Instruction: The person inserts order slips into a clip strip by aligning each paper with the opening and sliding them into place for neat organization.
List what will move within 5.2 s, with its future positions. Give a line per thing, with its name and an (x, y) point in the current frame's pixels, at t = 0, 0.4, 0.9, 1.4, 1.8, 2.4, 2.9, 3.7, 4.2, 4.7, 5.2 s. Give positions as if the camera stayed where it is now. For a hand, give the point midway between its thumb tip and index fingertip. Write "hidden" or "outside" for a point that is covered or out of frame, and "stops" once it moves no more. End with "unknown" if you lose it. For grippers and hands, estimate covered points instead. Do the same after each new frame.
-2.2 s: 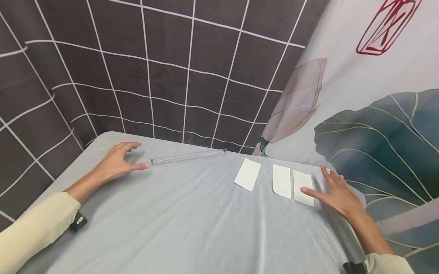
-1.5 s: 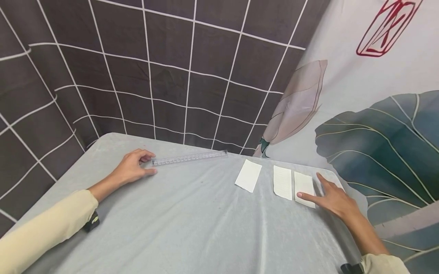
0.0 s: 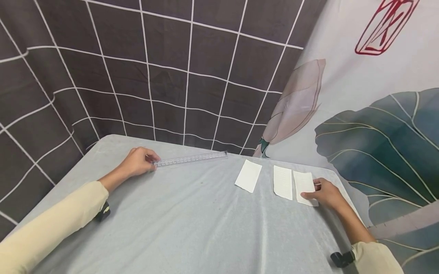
white paper slip: (305, 188) (305, 187) (308, 186) (309, 185) (311, 178) (305, 172) (294, 171) (280, 168) (272, 166) (271, 168) (264, 169)
right hand: (314, 191) (320, 187) (323, 187) (322, 185) (323, 178) (318, 172) (307, 170) (292, 167) (284, 166) (281, 167) (275, 169)

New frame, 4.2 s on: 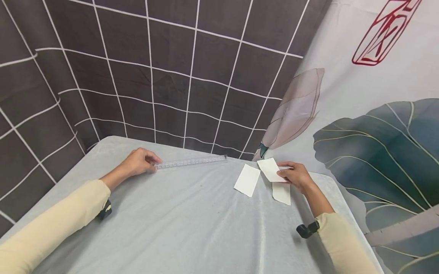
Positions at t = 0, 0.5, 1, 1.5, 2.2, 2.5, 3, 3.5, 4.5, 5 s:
white paper slip: (271, 170) (270, 172) (263, 173) (253, 173) (243, 170) (240, 169) (236, 168) (232, 168) (226, 168) (223, 168)
right hand: (282, 170) (280, 172) (273, 173) (263, 173) (253, 170) (250, 169) (245, 167) (241, 167) (233, 166) (230, 166)

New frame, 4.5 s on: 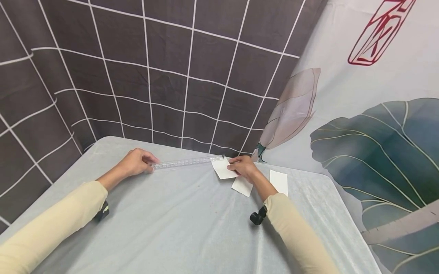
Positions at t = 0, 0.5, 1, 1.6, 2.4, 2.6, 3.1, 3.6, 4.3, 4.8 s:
white paper slip: (224, 168) (220, 168) (220, 168) (216, 169) (211, 170) (208, 171) (203, 171) (201, 171) (197, 171) (194, 172)
right hand: (231, 166) (228, 166) (227, 166) (223, 166) (217, 167) (214, 167) (210, 168) (209, 168) (204, 169) (201, 169)

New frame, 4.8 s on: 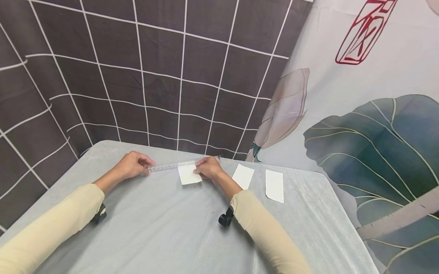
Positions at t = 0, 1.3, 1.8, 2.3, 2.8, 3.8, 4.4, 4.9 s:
white paper slip: (189, 173) (178, 175) (174, 176) (171, 177) (167, 177) (167, 182) stops
right hand: (197, 171) (185, 172) (181, 173) (178, 174) (175, 174) (181, 171) (195, 166) (206, 166)

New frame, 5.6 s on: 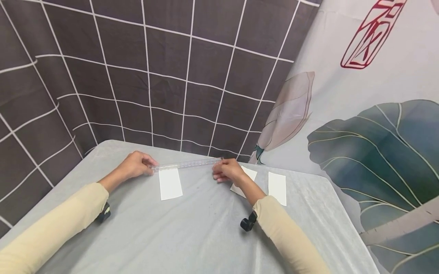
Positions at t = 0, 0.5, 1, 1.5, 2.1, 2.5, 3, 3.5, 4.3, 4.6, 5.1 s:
right hand: (215, 170) (222, 170) (230, 170) (239, 170) (250, 171) (257, 174) (263, 177) (273, 180) (284, 186) (287, 189) (288, 189)

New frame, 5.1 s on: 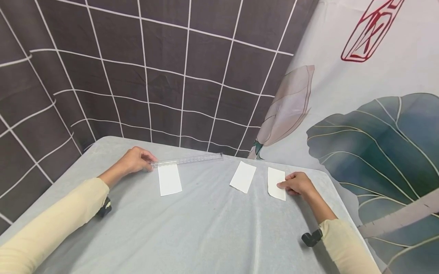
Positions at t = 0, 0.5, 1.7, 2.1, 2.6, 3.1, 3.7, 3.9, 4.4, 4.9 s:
white paper slip: (276, 183) (275, 183) (275, 177) (271, 174) (263, 171) (258, 170) (253, 169) (251, 168) (242, 168) (236, 167)
right hand: (287, 184) (286, 181) (287, 171) (281, 169) (274, 168) (268, 167) (263, 165) (261, 165) (253, 164) (246, 163)

